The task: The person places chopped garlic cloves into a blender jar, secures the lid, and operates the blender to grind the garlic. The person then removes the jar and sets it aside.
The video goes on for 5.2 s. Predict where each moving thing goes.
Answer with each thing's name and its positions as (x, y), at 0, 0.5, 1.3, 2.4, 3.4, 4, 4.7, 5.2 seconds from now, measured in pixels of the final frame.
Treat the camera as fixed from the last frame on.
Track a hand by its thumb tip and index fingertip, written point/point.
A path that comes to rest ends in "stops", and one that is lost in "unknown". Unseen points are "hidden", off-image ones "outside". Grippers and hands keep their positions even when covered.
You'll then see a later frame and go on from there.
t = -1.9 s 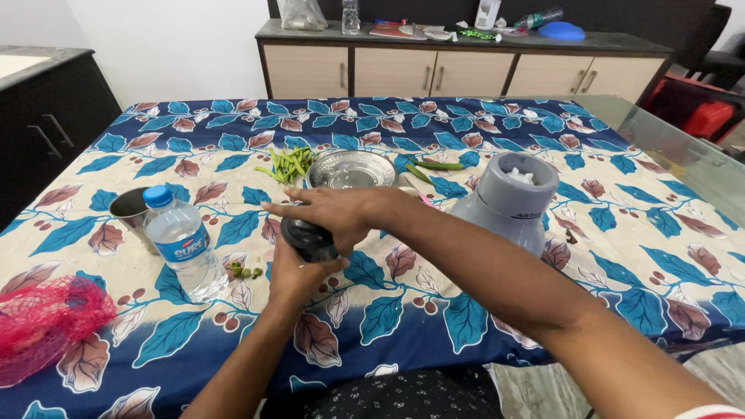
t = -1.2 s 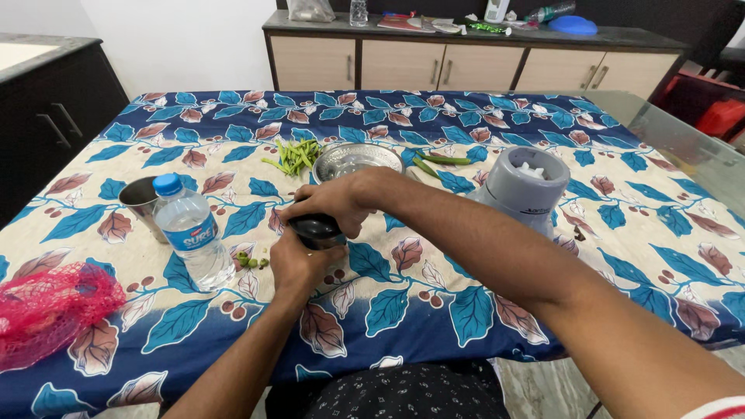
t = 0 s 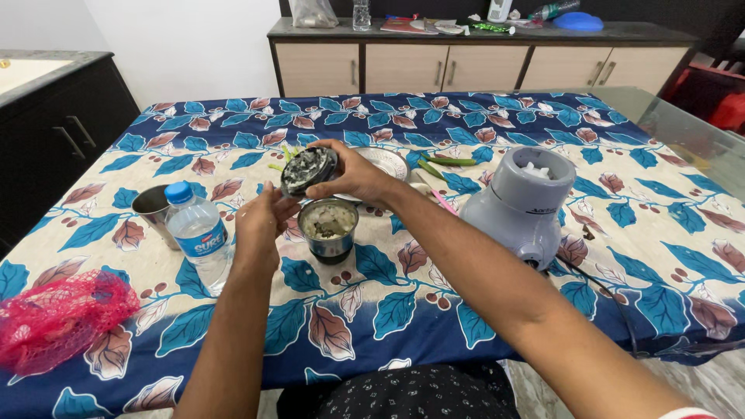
black blender jar lid: (310, 171) (275, 191) (268, 210) stops
small steel blender jar: (329, 230) (329, 230) (329, 230) (329, 230) (329, 230) (324, 226) (306, 228) (307, 229)
grey blender base: (519, 209) (519, 209) (519, 209) (586, 171) (565, 180) stops
round steel plate: (372, 170) (372, 170) (372, 170) (372, 170) (372, 170) (362, 171) (361, 166) (402, 162)
left hand: (269, 187)/(285, 191) (258, 207)/(259, 209) (405, 194)/(389, 174) (581, 216)/(539, 144) (361, 235)/(307, 190) (349, 241)/(272, 193) (329, 221)/(282, 205) (381, 254)/(362, 262)
right hand: (310, 197)/(308, 149) (306, 200)/(333, 130) (564, 218)/(581, 187) (599, 177)/(604, 148) (419, 197)/(424, 188) (384, 181)/(393, 190) (382, 178)/(393, 181) (451, 174)/(459, 175)

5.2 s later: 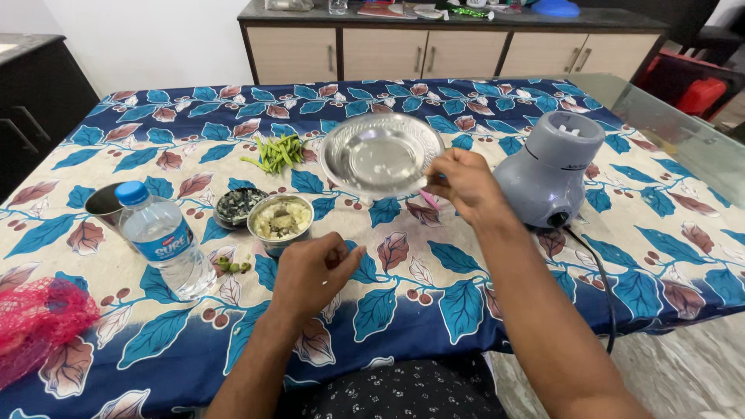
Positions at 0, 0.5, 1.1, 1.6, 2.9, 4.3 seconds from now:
round steel plate: (382, 155) (403, 271) stops
pink-handled knife: (427, 198) (427, 198) (419, 187) (413, 180) (425, 226) (427, 269)
small garlic clove: (370, 199) (370, 199) (376, 191) (380, 184) (387, 242) (380, 252)
left hand: (361, 252)/(340, 261) (351, 248)/(338, 245) (383, 190)/(372, 176) (384, 189)/(381, 174) (390, 251)/(381, 232) (389, 265)/(375, 246)
right hand: (433, 167)/(440, 168) (457, 264)/(473, 261) (403, 178)/(410, 170) (414, 194)/(420, 185) (407, 247)/(392, 247) (427, 274)/(428, 261)

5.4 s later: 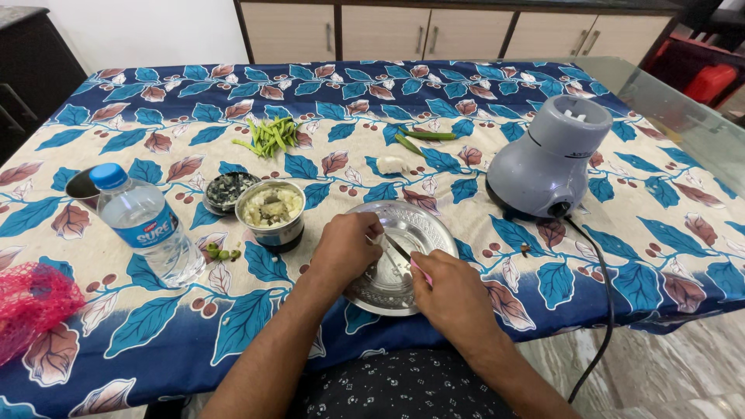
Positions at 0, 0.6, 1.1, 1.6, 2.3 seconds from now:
pink-handled knife: (410, 261) (405, 259) (432, 263) (423, 274) (411, 260)
right hand: (411, 270)/(411, 257) (415, 276)/(413, 262) (435, 274)/(435, 261) (430, 283)/(427, 269) (414, 270)/(416, 259)

